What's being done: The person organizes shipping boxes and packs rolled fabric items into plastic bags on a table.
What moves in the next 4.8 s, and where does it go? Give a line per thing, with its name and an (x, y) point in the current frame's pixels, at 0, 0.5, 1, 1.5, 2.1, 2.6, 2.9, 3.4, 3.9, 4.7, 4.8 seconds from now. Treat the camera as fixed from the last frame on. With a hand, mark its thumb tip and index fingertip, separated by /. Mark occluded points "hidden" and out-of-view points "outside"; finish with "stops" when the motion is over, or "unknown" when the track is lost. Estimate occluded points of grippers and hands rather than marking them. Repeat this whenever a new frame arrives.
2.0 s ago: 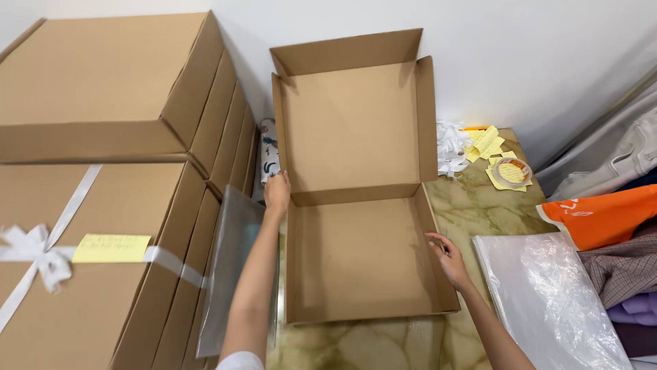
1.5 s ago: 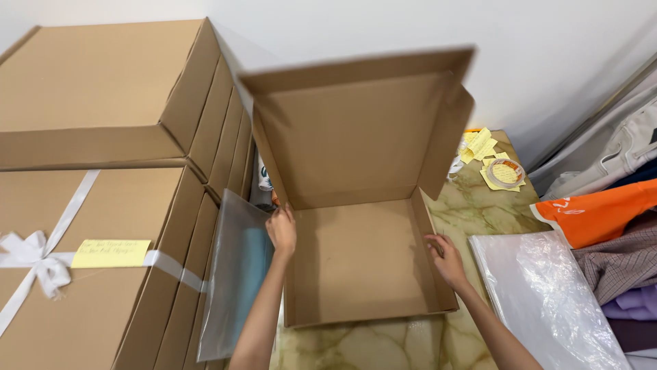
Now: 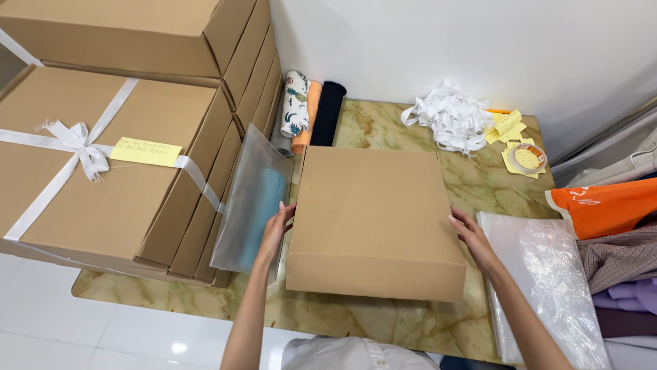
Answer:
brown cardboard mailer box: (374, 216) (377, 209) (375, 209) (373, 208) (373, 203) (368, 200) (370, 199) (387, 185) (366, 12) outside outside
left hand: (283, 199)/(297, 203) (308, 220)/(292, 214) (310, 235)/(297, 249) (308, 239)/(292, 253) (306, 239)/(291, 252) (305, 242)/(295, 253) (304, 236)/(297, 249) (310, 227)/(302, 230) (211, 90)/(229, 94) (168, 11)/(145, 24) (168, 10)/(157, 26)
right hand: (446, 216)/(449, 206) (447, 228)/(461, 215) (439, 241)/(451, 255) (443, 243)/(450, 254) (351, 276)/(341, 242) (412, 240)/(435, 225) (430, 229)/(454, 232) (467, 219)/(459, 219) (497, 83)/(472, 83) outside outside

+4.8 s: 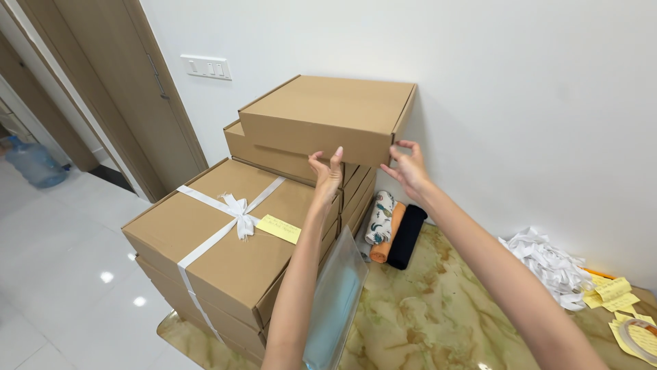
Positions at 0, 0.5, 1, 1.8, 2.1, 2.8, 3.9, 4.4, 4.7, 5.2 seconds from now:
brown cardboard mailer box: (328, 115) (319, 108) (302, 106) (342, 164) stops
clear plastic zip bag: (335, 300) (335, 300) (335, 300) (335, 300) (335, 300) (335, 300) (351, 313) (432, 349) (442, 351) (441, 351)
light blue rolled fabric: (334, 317) (334, 317) (334, 317) (334, 317) (334, 317) (334, 317) (337, 319) (366, 327) stops
left hand: (341, 148)/(323, 152) (375, 156)/(319, 135) (357, 154)/(303, 140) (390, 162)/(355, 150) (409, 204)/(391, 190) (372, 352)/(353, 325) (373, 336)/(366, 315) outside outside outside
right hand: (393, 144)/(400, 141) (378, 174)/(377, 149) (404, 168)/(402, 151) (479, 170)/(474, 158) (515, 232)/(511, 216) (521, 355)/(514, 345) (446, 356)/(442, 363) (491, 369)/outside outside outside

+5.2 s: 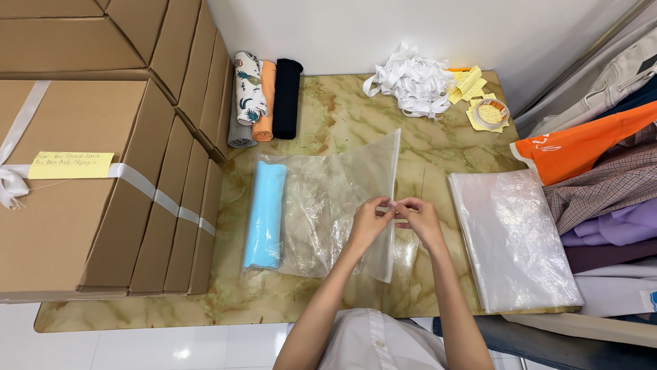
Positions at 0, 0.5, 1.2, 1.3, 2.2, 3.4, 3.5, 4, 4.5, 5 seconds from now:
clear plastic zip bag: (325, 211) (320, 212) (321, 207) (325, 208) (337, 209) (336, 217) (337, 217) (333, 222) stops
light blue rolled fabric: (265, 215) (265, 215) (265, 215) (265, 215) (261, 210) (362, 204) (378, 205) (459, 194) (375, 180) (331, 141)
left hand: (393, 211)/(390, 201) (381, 209)/(384, 202) (343, 191)/(345, 190) (359, 193)/(360, 190) (252, 217)/(246, 207) (274, 218)/(261, 214) (275, 219)/(261, 215) (299, 216)/(280, 205) (386, 186)/(360, 173) (332, 158)/(312, 155)
right hand: (393, 206)/(392, 205) (384, 202)/(389, 199) (378, 203)/(366, 200) (372, 213)/(369, 207) (272, 218)/(278, 210) (368, 203)/(364, 203) (385, 197)/(380, 195) (473, 184)/(466, 187) (374, 171)/(388, 174) (330, 130)/(344, 145)

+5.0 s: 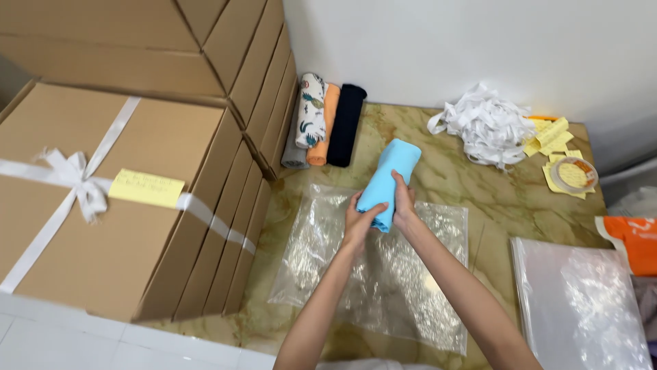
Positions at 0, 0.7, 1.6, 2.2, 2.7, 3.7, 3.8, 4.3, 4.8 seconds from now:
clear plastic zip bag: (375, 267) (375, 267) (375, 259) (377, 257) (372, 255) (374, 258) (373, 260) (370, 258) (368, 255)
light blue rolled fabric: (389, 183) (338, 117) stops
left hand: (387, 202)/(365, 191) (328, 142)/(326, 144) (374, 214)/(372, 194) (357, 213)/(350, 193) (314, 211)/(308, 196) (334, 271)/(328, 252) (328, 279)/(319, 259) (308, 274)/(292, 259) (286, 263)/(272, 259)
right hand: (389, 168)/(399, 182) (404, 192)/(400, 190) (392, 216)/(399, 197) (428, 217)/(438, 200) (425, 267)/(434, 250) (340, 288)/(337, 269) (363, 300)/(358, 280) (461, 285)/(476, 275) (446, 297)/(453, 296)

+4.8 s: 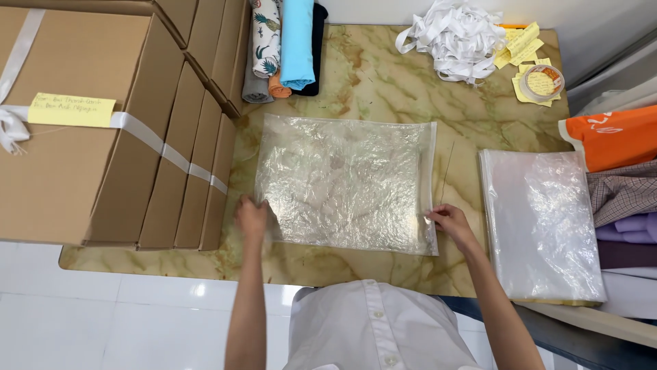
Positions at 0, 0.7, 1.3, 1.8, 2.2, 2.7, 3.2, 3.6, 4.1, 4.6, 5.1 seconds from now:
clear plastic zip bag: (347, 183) (365, 192) (383, 192) (381, 190) stops
left hand: (266, 200)/(252, 199) (351, 194)/(350, 192) (384, 201)/(383, 187) (366, 203)/(360, 185) (374, 202)/(369, 187) (375, 153)/(374, 136) (346, 121)/(344, 123) (351, 132)/(346, 132) (344, 123)/(342, 122) (368, 146)/(361, 129) (359, 164)/(347, 147)
right hand: (423, 212)/(430, 212) (416, 207)/(409, 204) (417, 197)/(413, 200) (418, 198)/(430, 193) (398, 175)/(407, 158) (395, 177)/(406, 159) (397, 176)/(408, 157) (397, 175)/(408, 157) (399, 177)/(410, 157) (398, 177)/(408, 158) (395, 173)/(405, 157)

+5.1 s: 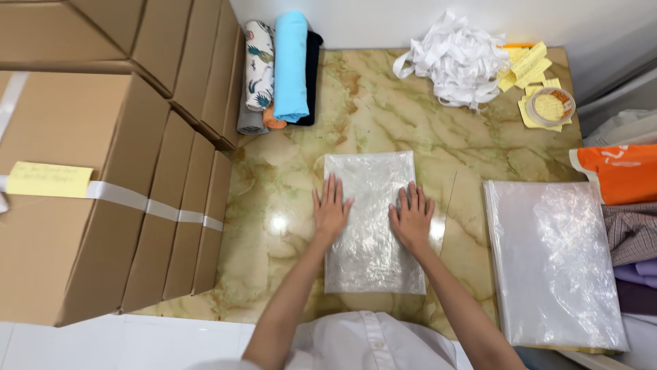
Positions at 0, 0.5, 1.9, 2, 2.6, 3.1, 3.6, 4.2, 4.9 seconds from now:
clear plastic zip bag: (373, 222) (371, 230) (371, 225) (373, 225) (473, 262) (553, 266) (575, 268) (614, 288) (571, 292)
left hand: (352, 198)/(340, 179) (351, 208)/(339, 190) (342, 238)/(329, 219) (340, 223)/(325, 211) (422, 223)/(423, 214) (492, 248)/(490, 246) (501, 243)/(495, 238) (508, 232)/(502, 226) (311, 194)/(316, 190)
right hand: (390, 206)/(401, 189) (368, 184)/(376, 164) (407, 244)/(432, 222) (410, 232)/(428, 221) (514, 260)/(531, 252) (599, 276)/(610, 271) (619, 279)/(626, 275) (572, 255)/(593, 240) (303, 177)/(296, 168)

